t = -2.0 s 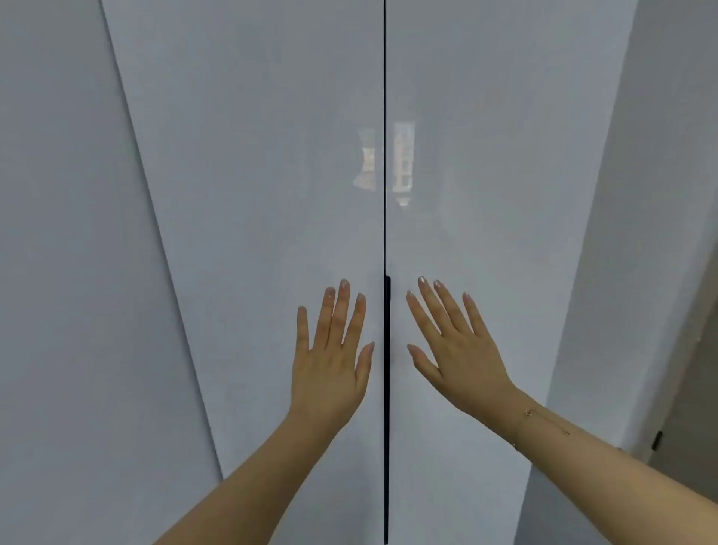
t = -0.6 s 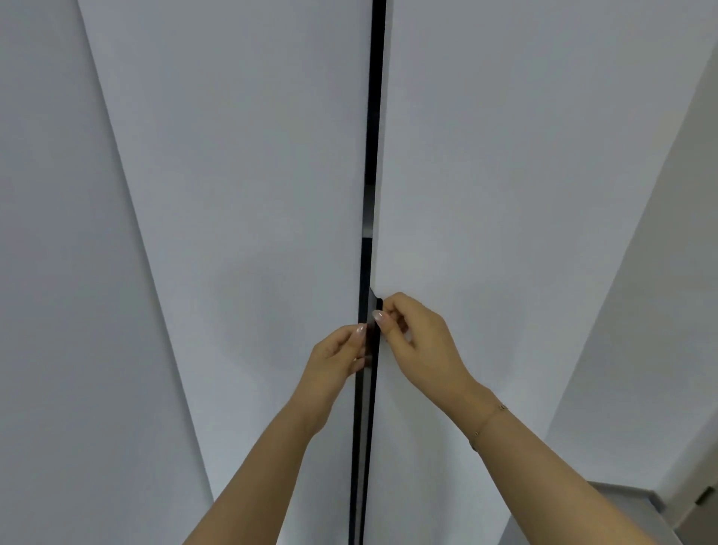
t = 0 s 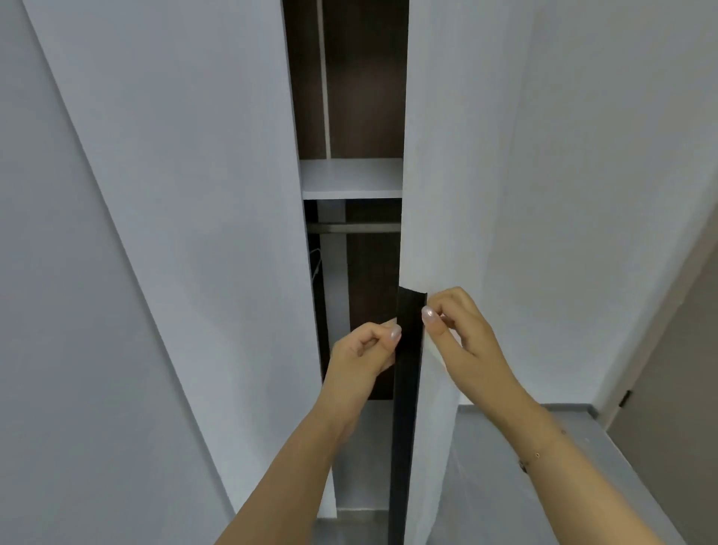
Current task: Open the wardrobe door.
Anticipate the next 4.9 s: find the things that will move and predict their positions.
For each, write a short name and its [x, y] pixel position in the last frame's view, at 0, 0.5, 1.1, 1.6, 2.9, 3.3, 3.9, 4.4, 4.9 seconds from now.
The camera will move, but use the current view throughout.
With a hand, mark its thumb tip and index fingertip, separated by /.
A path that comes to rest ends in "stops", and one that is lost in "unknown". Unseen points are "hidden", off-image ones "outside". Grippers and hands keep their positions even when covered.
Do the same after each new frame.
white wardrobe door with black handle: [447, 253] [541, 288] [552, 268] stops
plain white wardrobe door: [213, 258] [213, 258] [213, 258] [213, 258] [173, 231] [58, 252] outside [12, 323] [12, 323]
left hand: [399, 332]/[409, 343] [608, 393]/[617, 362] [459, 342]/[461, 304] [259, 268]/[236, 225] [162, 262]/[155, 238] [26, 272]/[65, 256] outside outside outside
right hand: [424, 311]/[418, 325] [662, 339]/[632, 356] [584, 352]/[568, 315] [296, 267]/[306, 221] [250, 257]/[223, 273] [107, 316]/[89, 303] outside [25, 364]/[14, 341] [91, 484]/[87, 453]

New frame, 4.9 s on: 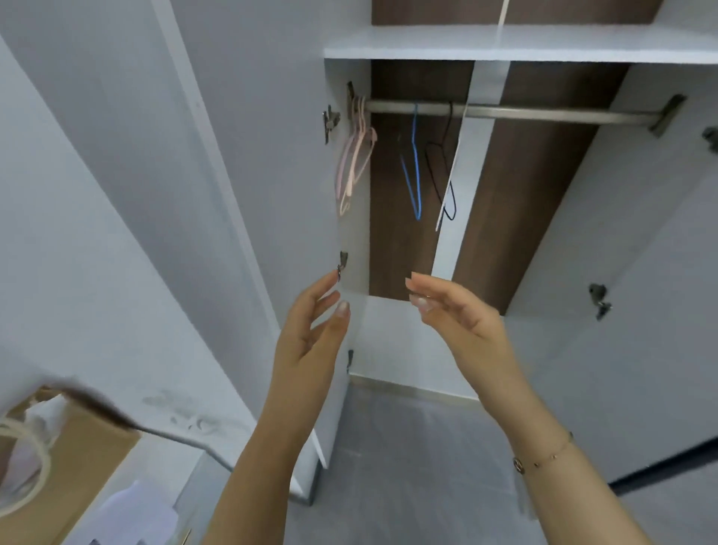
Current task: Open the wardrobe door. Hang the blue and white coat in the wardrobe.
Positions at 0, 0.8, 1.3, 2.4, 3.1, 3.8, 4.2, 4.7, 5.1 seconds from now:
left hand: [341, 306]/[338, 269] outside unknown

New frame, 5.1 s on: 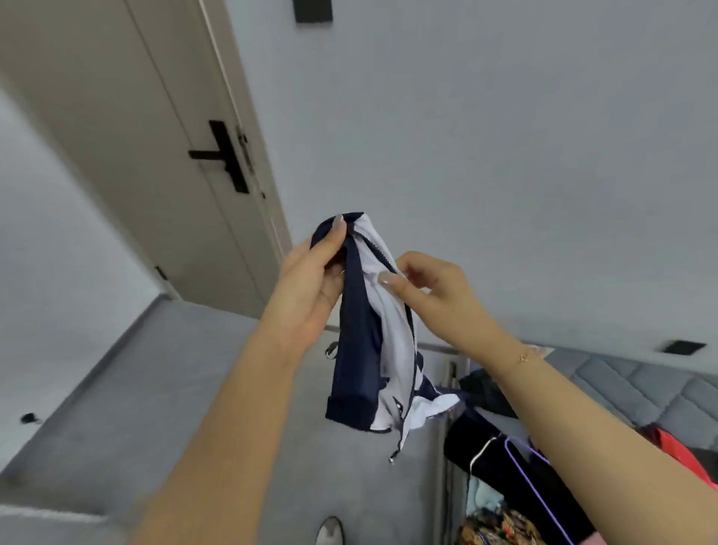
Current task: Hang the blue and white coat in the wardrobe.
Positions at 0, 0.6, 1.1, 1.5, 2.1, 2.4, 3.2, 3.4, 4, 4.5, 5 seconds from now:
navy and white zip coat: [376, 337] outside outside hidden hidden hidden outside hidden hidden hidden hidden
left hand: [350, 222]/[364, 229] outside unknown
right hand: [379, 274]/[392, 291] [142, 497]/[163, 504] outside unknown

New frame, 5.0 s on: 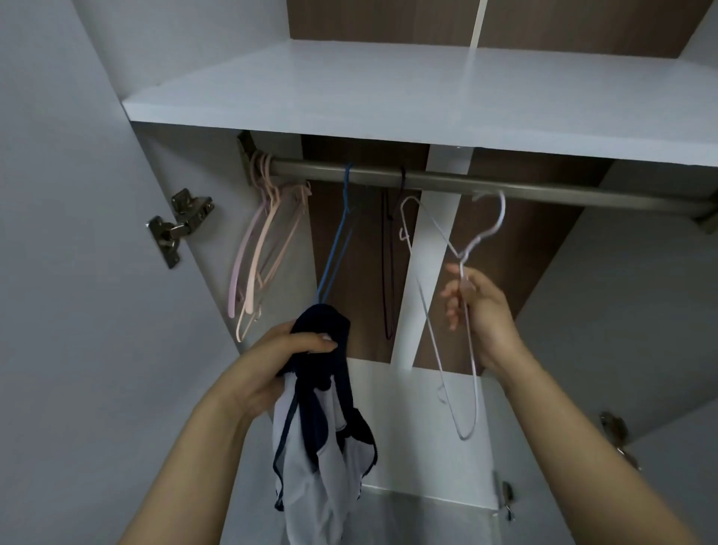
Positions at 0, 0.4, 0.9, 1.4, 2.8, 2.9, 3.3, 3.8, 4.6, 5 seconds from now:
navy and white zip coat: [320, 427] [291, 464] [287, 480] outside [322, 492] [314, 509] [360, 541] [399, 495] [427, 432] [496, 415]
white wire hanger: [449, 315] [497, 416] [470, 519] [432, 473] [399, 491] [383, 493] [367, 505] [371, 423] [474, 303] [547, 277]
left hand: [340, 356]/[344, 336] [287, 382]/[326, 350] [282, 374]/[316, 320] [399, 426]/[455, 392] [332, 421]/[308, 390] [313, 434]/[289, 388] [309, 461]/[279, 415] [327, 413]/[315, 399] [406, 317]/[379, 348] [481, 289]/[454, 309]
right hand: [462, 283]/[445, 272] [506, 360]/[521, 406] [485, 460]/[532, 534] [425, 416]/[460, 474] [344, 485]/[318, 449] [346, 490]/[353, 481] [412, 447]/[395, 445] [455, 392]/[451, 382] [542, 324]/[526, 314] [601, 295]/[611, 310]

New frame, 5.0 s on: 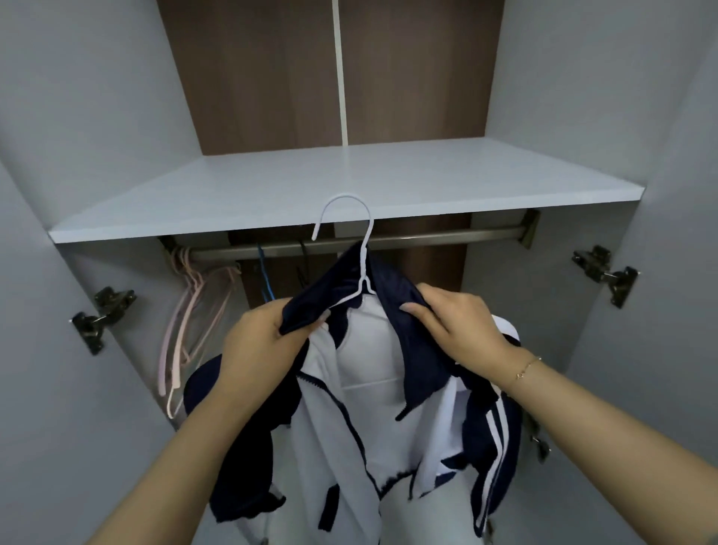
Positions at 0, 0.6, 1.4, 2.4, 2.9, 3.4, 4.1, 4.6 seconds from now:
navy and white zip coat: [353, 405] [366, 253] [361, 221] [349, 257] [351, 284] [353, 273] [366, 283] [356, 292]
white wire hanger: [361, 298] [349, 75] [348, 131] [355, 146] [355, 146] hidden hidden hidden
left hand: [325, 315]/[309, 333] [323, 119]/[315, 145] [360, 156]/[345, 135] [338, 252]/[354, 252] [353, 384]/[360, 392] [353, 397]/[356, 401] [379, 448]/[380, 446] [358, 465]/[362, 454]
right hand: [404, 303]/[426, 313] [422, 66]/[444, 100] [376, 136]/[386, 146] [399, 183]/[406, 188] [406, 210]/[410, 192] [442, 423]/[437, 406] [396, 458]/[388, 449] [397, 489]/[393, 494]

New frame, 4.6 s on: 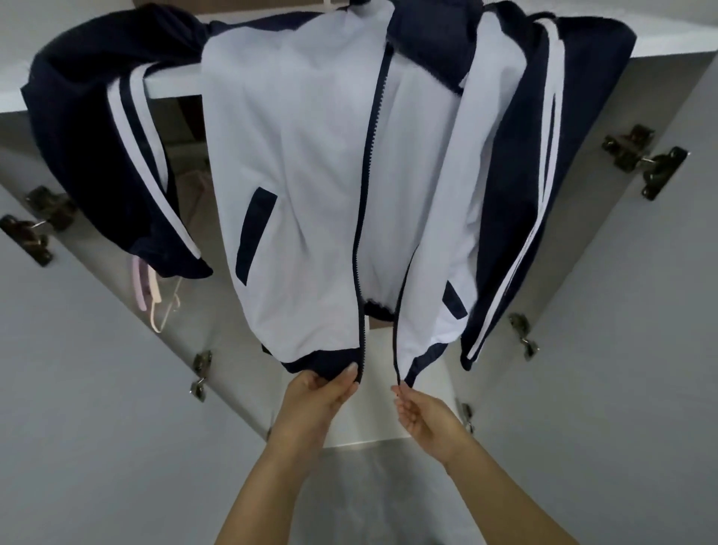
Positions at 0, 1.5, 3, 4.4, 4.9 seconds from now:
navy and white zip coat: [348, 191] [351, 182] [356, 180] [362, 188] [363, 193]
left hand: [356, 369]/[359, 359] [356, 362]/[361, 349] [375, 316]/[380, 318] [416, 355]/[418, 384] [400, 382]/[395, 414]
right hand: [393, 388]/[390, 392] [436, 314]/[436, 335] [391, 357]/[399, 381] [430, 353]/[429, 369] [401, 391]/[399, 416]

